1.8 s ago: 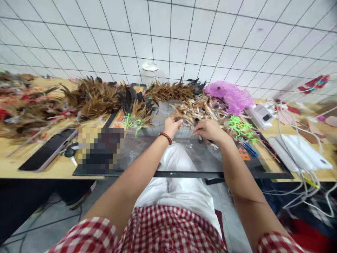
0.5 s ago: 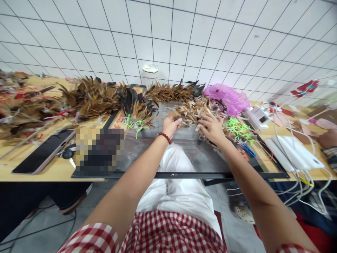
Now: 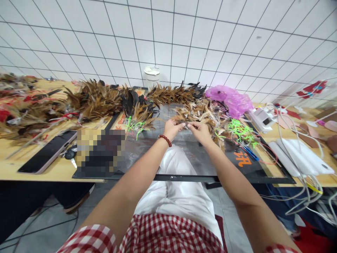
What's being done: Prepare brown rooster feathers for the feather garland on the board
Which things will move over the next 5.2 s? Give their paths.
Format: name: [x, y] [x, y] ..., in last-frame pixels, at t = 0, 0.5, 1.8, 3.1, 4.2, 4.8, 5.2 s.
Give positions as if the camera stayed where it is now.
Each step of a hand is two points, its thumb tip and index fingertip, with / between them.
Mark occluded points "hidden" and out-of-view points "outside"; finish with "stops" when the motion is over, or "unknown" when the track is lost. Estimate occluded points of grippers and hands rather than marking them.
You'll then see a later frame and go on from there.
left hand: [187, 125]/[182, 123] [189, 129]/[185, 123] [187, 121]/[186, 125] [186, 124]/[187, 126] [194, 130]/[192, 131] [190, 125]/[189, 124] [189, 123]/[187, 125]
right hand: [188, 126]/[186, 127] [189, 123]/[188, 123] [193, 120]/[196, 122] [192, 124]/[192, 124] [189, 124]/[191, 129] [187, 126]/[189, 128] [191, 124]/[191, 126]

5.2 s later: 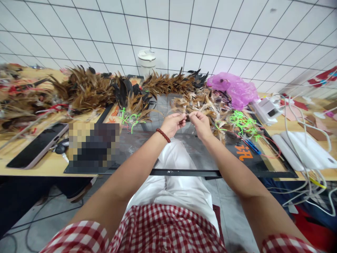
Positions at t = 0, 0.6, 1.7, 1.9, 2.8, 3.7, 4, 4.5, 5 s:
small bunch of brown feathers: [187, 112] [187, 111] [179, 107] [183, 109] [186, 111] [188, 109] [181, 107] [187, 111] [175, 105]
left hand: [188, 114]/[185, 117] [188, 115]/[187, 117] [176, 110]/[177, 109] [181, 112]/[180, 113] [186, 115]/[185, 115] [189, 116]/[189, 119] [179, 111]/[180, 112] [186, 121]/[187, 124] [177, 112]/[179, 115]
right hand: [190, 115]/[190, 117] [186, 118]/[190, 113] [192, 117]/[191, 118] [191, 113]/[194, 117] [183, 122]/[188, 111] [192, 113]/[191, 114] [189, 124]/[186, 123] [188, 121]/[188, 121] [196, 117]/[193, 117]

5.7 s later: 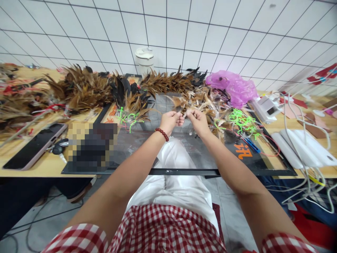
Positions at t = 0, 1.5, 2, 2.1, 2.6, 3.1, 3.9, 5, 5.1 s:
small bunch of brown feathers: [179, 105] [173, 100] [176, 101] [177, 103] [184, 106] [174, 102] [178, 103] [167, 99] [168, 99]
left hand: [181, 114]/[183, 116] [176, 107]/[177, 108] [181, 109]/[180, 111] [182, 110]/[181, 113] [185, 117]/[184, 121] [177, 108]/[177, 110] [181, 112]/[181, 115] [171, 105]/[172, 107] [171, 105]/[172, 107]
right hand: [187, 112]/[188, 116] [193, 111]/[189, 108] [188, 115]/[180, 115] [189, 115]/[180, 110] [186, 115]/[184, 113] [189, 109]/[187, 105] [188, 114]/[187, 114] [186, 116]/[185, 117] [188, 111]/[187, 113]

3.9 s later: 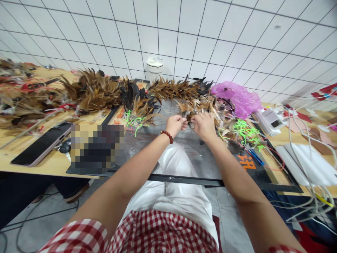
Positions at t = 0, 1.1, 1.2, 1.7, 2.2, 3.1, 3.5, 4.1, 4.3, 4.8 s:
small bunch of brown feathers: [184, 110] [174, 106] [175, 106] [187, 110] [187, 113] [180, 107] [183, 111] [186, 112] [188, 113] [172, 104]
left hand: [186, 119]/[186, 122] [177, 112]/[178, 114] [177, 111]/[178, 114] [188, 117]/[189, 120] [191, 122]/[190, 126] [185, 116]/[184, 120] [187, 120]/[185, 123] [186, 121]/[186, 125] [187, 123]/[186, 128] [176, 109]/[177, 112]
right hand: [193, 121]/[191, 121] [191, 123]/[190, 124] [193, 119]/[192, 120] [192, 116]/[192, 120] [195, 114]/[193, 116] [192, 123]/[188, 123] [189, 126]/[188, 124] [191, 123]/[191, 123] [190, 122]/[191, 123] [196, 121]/[192, 116]

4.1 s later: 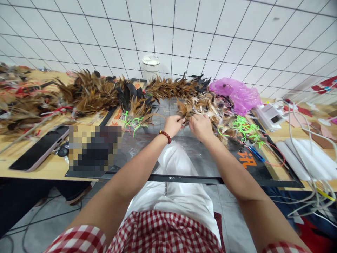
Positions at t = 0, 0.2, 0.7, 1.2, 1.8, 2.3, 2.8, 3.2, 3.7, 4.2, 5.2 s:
small bunch of brown feathers: [184, 111] [187, 111] [170, 103] [177, 105] [183, 110] [187, 110] [176, 104] [183, 107] [184, 109] [179, 105] [187, 111]
left hand: [185, 120]/[184, 124] [186, 122]/[184, 127] [174, 108]/[175, 111] [181, 111]/[181, 115] [186, 116]/[185, 120] [189, 119]/[188, 123] [180, 110]/[179, 113] [185, 115]/[186, 117] [187, 117]/[187, 120] [182, 113]/[181, 116] [190, 121]/[189, 125]
right hand: [189, 121]/[190, 122] [189, 121]/[189, 122] [195, 120]/[190, 115] [194, 112]/[195, 115] [186, 119]/[189, 116] [190, 117]/[192, 119] [189, 125]/[188, 127] [193, 112]/[195, 115] [187, 118]/[189, 117] [192, 116]/[195, 111] [188, 119]/[191, 121]

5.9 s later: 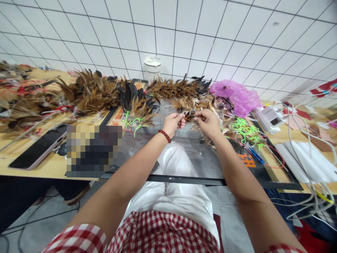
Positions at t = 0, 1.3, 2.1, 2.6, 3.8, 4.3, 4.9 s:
small bunch of brown feathers: [182, 108] [176, 106] [178, 107] [186, 112] [193, 113] [190, 111] [181, 107]
left hand: [184, 114]/[185, 117] [180, 114]/[181, 117] [180, 115]/[182, 119] [183, 121]/[183, 126] [196, 125]/[192, 129] [192, 124]/[192, 128] [184, 115]/[185, 119]
right hand: [195, 119]/[193, 118] [193, 120]/[189, 114] [192, 121]/[189, 113] [189, 123]/[189, 114] [194, 121]/[194, 125] [190, 118]/[193, 123] [198, 124]/[196, 126]

